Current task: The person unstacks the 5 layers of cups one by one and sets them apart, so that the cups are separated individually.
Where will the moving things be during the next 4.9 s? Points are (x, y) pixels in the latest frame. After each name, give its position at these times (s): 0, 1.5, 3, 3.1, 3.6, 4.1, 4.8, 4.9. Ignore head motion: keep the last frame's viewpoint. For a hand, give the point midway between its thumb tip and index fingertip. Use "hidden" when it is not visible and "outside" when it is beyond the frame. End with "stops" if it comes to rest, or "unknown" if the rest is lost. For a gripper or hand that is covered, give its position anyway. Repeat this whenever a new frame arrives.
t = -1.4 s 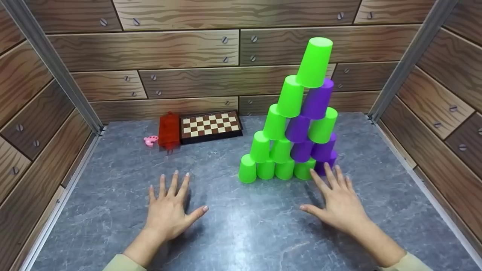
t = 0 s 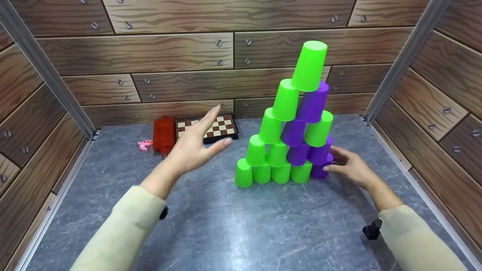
green plastic cup: (310, 66) (310, 65) (184, 104) (174, 112) (147, 141) (134, 158) (134, 162) (135, 162)
left hand: (233, 127) (310, 74) (195, 114) (186, 121) (159, 148) (146, 163) stops

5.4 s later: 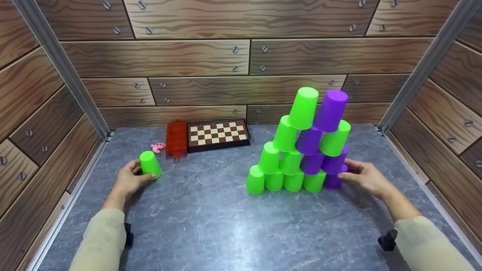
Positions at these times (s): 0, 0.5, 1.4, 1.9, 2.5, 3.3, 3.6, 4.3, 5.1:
green plastic cup: (304, 108) (304, 108) (304, 108) (304, 108) (303, 108) (301, 106) (289, 99) (228, 105) (157, 153)
left hand: (160, 170) (157, 168) (192, 128) (264, 112) (304, 105) (309, 104) (296, 97) (235, 103) (165, 150)

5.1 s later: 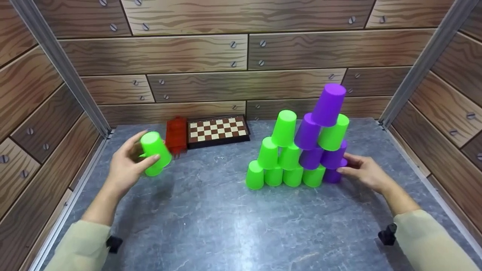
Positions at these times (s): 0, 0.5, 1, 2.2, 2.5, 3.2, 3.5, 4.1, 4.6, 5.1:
green plastic cup: (156, 149) (141, 171) (144, 178) (143, 179) (142, 179) (143, 178) (152, 178) stops
left hand: (164, 147) (151, 169) (153, 176) (153, 178) (153, 178) (152, 177) (142, 168) (201, 140) (297, 118) (339, 100)

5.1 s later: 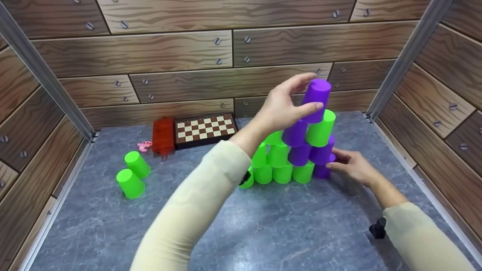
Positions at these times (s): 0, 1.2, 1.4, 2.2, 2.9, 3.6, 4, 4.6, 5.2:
purple plastic cup: (315, 100) (248, 106) (224, 117) (148, 170) (125, 201) (121, 207) stops
left hand: (324, 95) (258, 103) (233, 114) (158, 165) (137, 195) (131, 200) (133, 199) (133, 199) (129, 196)

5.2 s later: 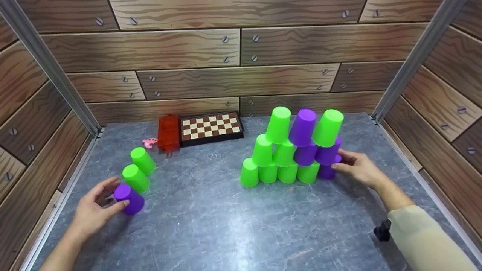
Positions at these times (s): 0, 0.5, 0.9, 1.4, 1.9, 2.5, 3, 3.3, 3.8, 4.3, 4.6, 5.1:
green plastic cup: (279, 125) (279, 125) (279, 125) (279, 125) (278, 125) (270, 121) (209, 112) (188, 122) (173, 143) (169, 151) (168, 153) (168, 157)
left hand: (135, 192) (148, 154) (224, 124) (282, 115) (289, 118) (280, 115) (219, 107) (197, 117) (182, 138) (178, 148) (178, 150) (178, 153)

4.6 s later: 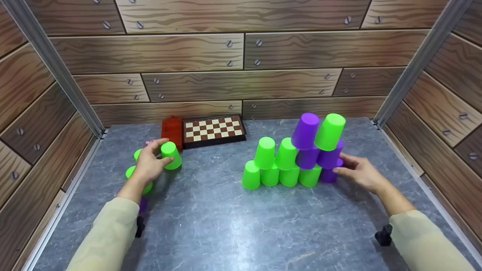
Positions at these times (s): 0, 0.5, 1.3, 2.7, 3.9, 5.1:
left hand: (180, 152) (181, 155) (182, 156) (183, 154) (261, 115) (319, 126)

